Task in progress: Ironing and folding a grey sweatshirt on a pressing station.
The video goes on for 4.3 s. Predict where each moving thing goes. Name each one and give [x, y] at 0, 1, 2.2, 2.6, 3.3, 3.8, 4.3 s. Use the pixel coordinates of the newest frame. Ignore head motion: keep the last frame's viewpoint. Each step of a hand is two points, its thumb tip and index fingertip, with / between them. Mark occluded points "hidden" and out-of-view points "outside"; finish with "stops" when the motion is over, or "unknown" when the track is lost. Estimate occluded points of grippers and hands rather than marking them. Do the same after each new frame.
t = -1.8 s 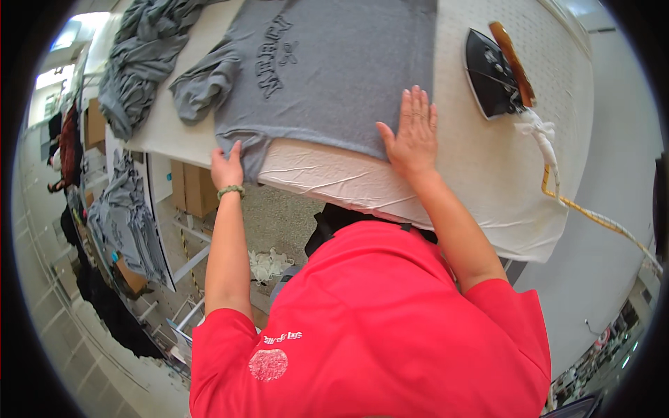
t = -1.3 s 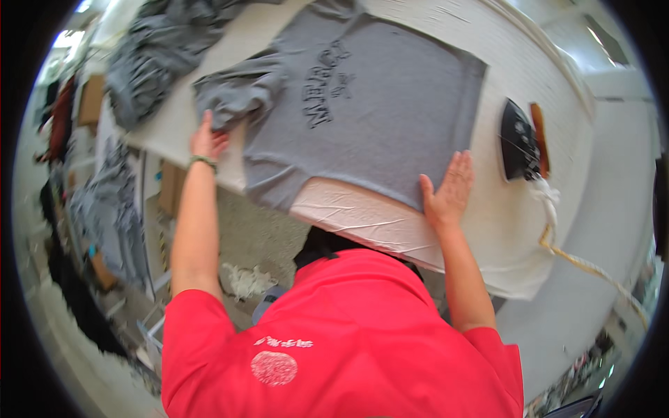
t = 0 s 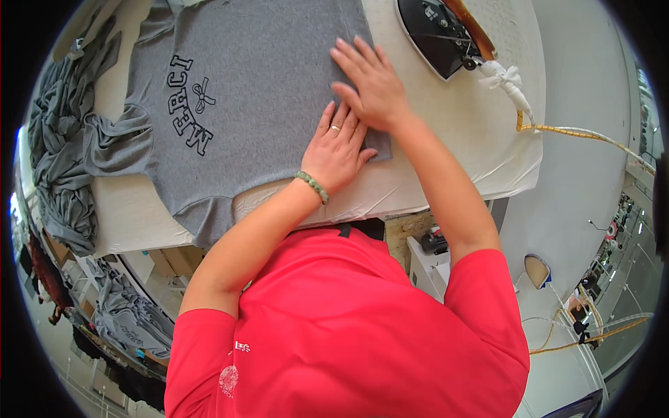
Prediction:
grey MERCI hooded sweatshirt: [232, 94] [227, 93] [221, 118] [175, 144] [180, 120] [216, 93] [219, 93]
left hand: [372, 151]/[368, 112] [301, 174]/[306, 159] [188, 203]/[190, 207] [184, 202]/[186, 205] [189, 204]/[188, 209] [193, 202]/[191, 200] [188, 203]/[187, 201]
right hand: [338, 75]/[339, 40] [366, 156]/[358, 151] [158, 163]/[154, 170] [156, 149]/[154, 152] [171, 178]/[159, 174] [239, 182]/[238, 178] [236, 186]/[238, 181]

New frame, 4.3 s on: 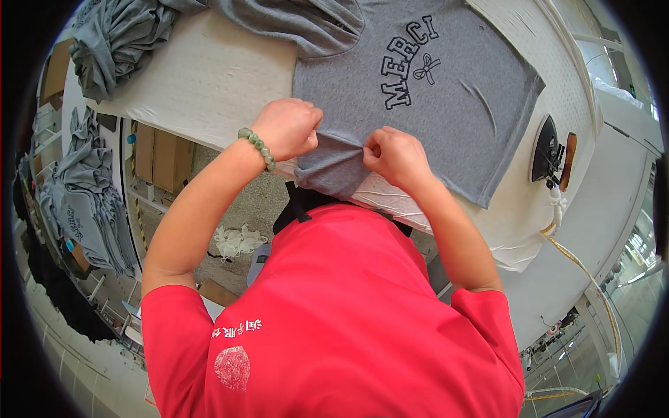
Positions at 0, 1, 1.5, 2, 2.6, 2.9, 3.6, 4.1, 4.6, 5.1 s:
left hand: [308, 130]/[306, 127] [314, 126]/[301, 123] [303, 176]/[294, 171] [303, 112]/[303, 116] [301, 117]/[291, 123] [299, 117]/[294, 125] [295, 126]/[282, 130] outside outside outside
right hand: [370, 151]/[375, 148] [343, 142]/[338, 121] [302, 115]/[290, 77] [306, 104]/[295, 75] [318, 128]/[314, 120] [316, 130]/[319, 125] [303, 107]/[295, 77] outside outside outside

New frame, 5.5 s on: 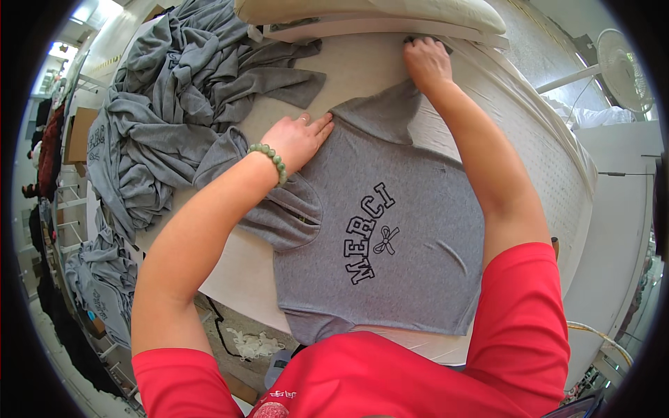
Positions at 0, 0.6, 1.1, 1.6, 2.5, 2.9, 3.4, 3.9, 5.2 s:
black steam iron with wooden handle: [555, 249] [555, 249] [555, 249] [534, 258] [531, 262] [531, 262] [533, 253] [351, 153] [340, 280]
left hand: [309, 143]/[329, 124] [319, 136]/[334, 116] [311, 140]/[332, 116] [316, 144]/[342, 119] [353, 151]/[358, 136] [354, 154]/[355, 127] [309, 155]/[301, 136] [311, 165]/[294, 165] [313, 325]/[310, 332]
right hand: [411, 60]/[409, 58] [363, 155]/[366, 137] [355, 140]/[358, 107] [541, 265]/[562, 254] [371, 174]/[374, 149] [504, 214]/[518, 193] [541, 249]/[550, 245] [377, 129]/[400, 133] [382, 243]/[399, 221]

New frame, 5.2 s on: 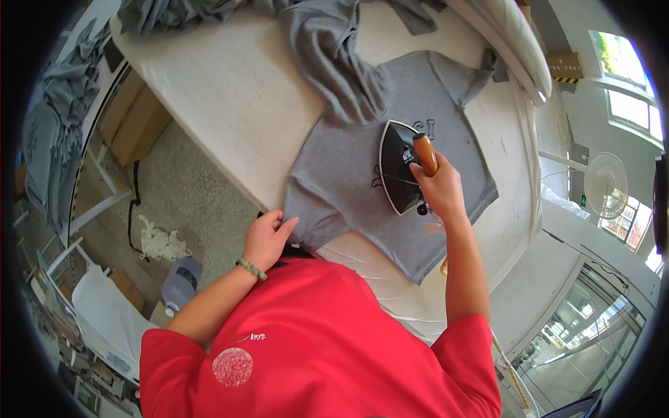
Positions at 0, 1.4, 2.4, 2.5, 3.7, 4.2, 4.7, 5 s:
grey MERCI hooded sweatshirt: [402, 178] [418, 157] [411, 161] [419, 164] [419, 169] [417, 177] [419, 178] [415, 185]
black steam iron with wooden handle: [406, 165] [396, 222] [332, 194] [322, 194] [362, 217] [427, 287] [434, 284] [436, 269]
left hand: [292, 221]/[282, 229] [305, 168]/[295, 169] [287, 232]/[278, 235] [280, 229]/[278, 235] [253, 224]/[249, 231] [323, 211]/[336, 192] [425, 236]/[446, 224] [464, 201]/[482, 193]
right hand: [413, 164]/[427, 156] [409, 204]/[420, 188] [342, 177]/[340, 162] [323, 183]/[321, 167] [352, 193]/[365, 185] [418, 289]/[430, 278] [416, 290]/[431, 280] [416, 281]/[430, 268]

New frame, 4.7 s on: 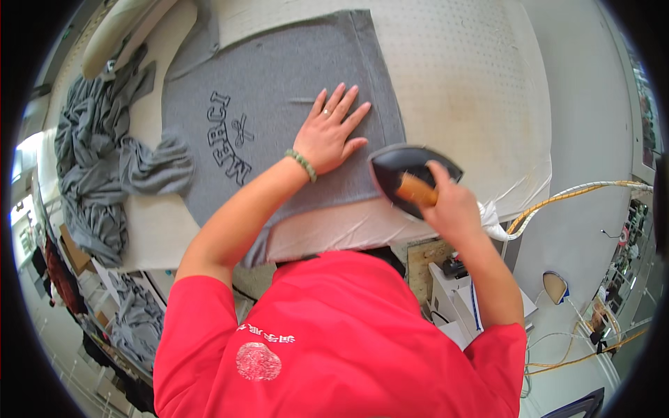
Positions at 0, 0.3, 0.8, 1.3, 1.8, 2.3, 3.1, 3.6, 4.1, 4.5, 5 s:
grey MERCI hooded sweatshirt: [270, 127] [278, 132] [261, 123] [257, 127] [231, 124] [229, 127] [252, 123] [281, 140] [270, 133] [272, 125] [280, 118]
black steam iron with wooden handle: [413, 181] [398, 170] [380, 25] [277, 33] [231, 86] [196, 85] [278, 41] [412, 45] [410, 40] [422, 54] [427, 56]
left hand: [365, 140]/[369, 104] [360, 61]/[366, 31] [258, 39]/[260, 19] [195, 52]/[187, 51] [187, 60]/[183, 61] [171, 56]/[173, 53] [222, 54]/[219, 48] [349, 185]/[357, 136] [352, 208]/[369, 165] [311, 115]/[305, 82] [293, 71]/[293, 41]
right hand: [424, 195]/[433, 167] [407, 189]/[409, 160] [384, 15]/[396, 14] [284, 28]/[287, 19] [219, 94]/[247, 73] [177, 109]/[200, 92] [267, 35]/[293, 33] [419, 25]/[433, 34] [413, 21]/[426, 31] [422, 37]/[436, 46] [431, 44]/[442, 45]

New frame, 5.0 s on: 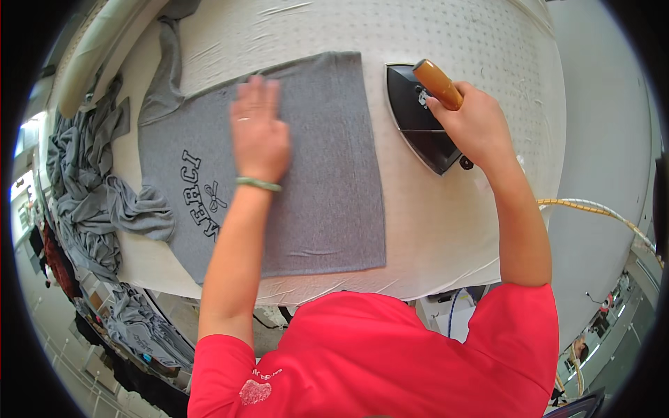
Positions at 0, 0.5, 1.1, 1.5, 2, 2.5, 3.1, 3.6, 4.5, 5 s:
grey MERCI hooded sweatshirt: [251, 188] [259, 178] [246, 182] [238, 187] [259, 185] [251, 175] [248, 192] [255, 198] [236, 191] [237, 199]
black steam iron with wooden handle: [426, 115] [423, 115] [337, 113] [379, 208] [245, 170] [401, 194] [449, 208] [393, 175] [461, 135] [460, 147]
left hand: [269, 122]/[268, 85] [264, 113]/[274, 71] [214, 188]/[209, 151] [257, 198]/[252, 165] [216, 234]/[186, 222] [344, 277]/[350, 253] [292, 146]/[290, 111] [344, 48]/[333, 37] [328, 205]/[303, 166] [252, 132]/[240, 129]
right hand: [434, 103]/[449, 100] [432, 103]/[445, 96] [345, 121]/[354, 103] [387, 237]/[385, 204] [232, 192]/[240, 175] [403, 196]/[412, 162] [455, 210]/[475, 192] [388, 176]/[409, 156] [472, 118]/[483, 124] [367, 255]/[368, 237]

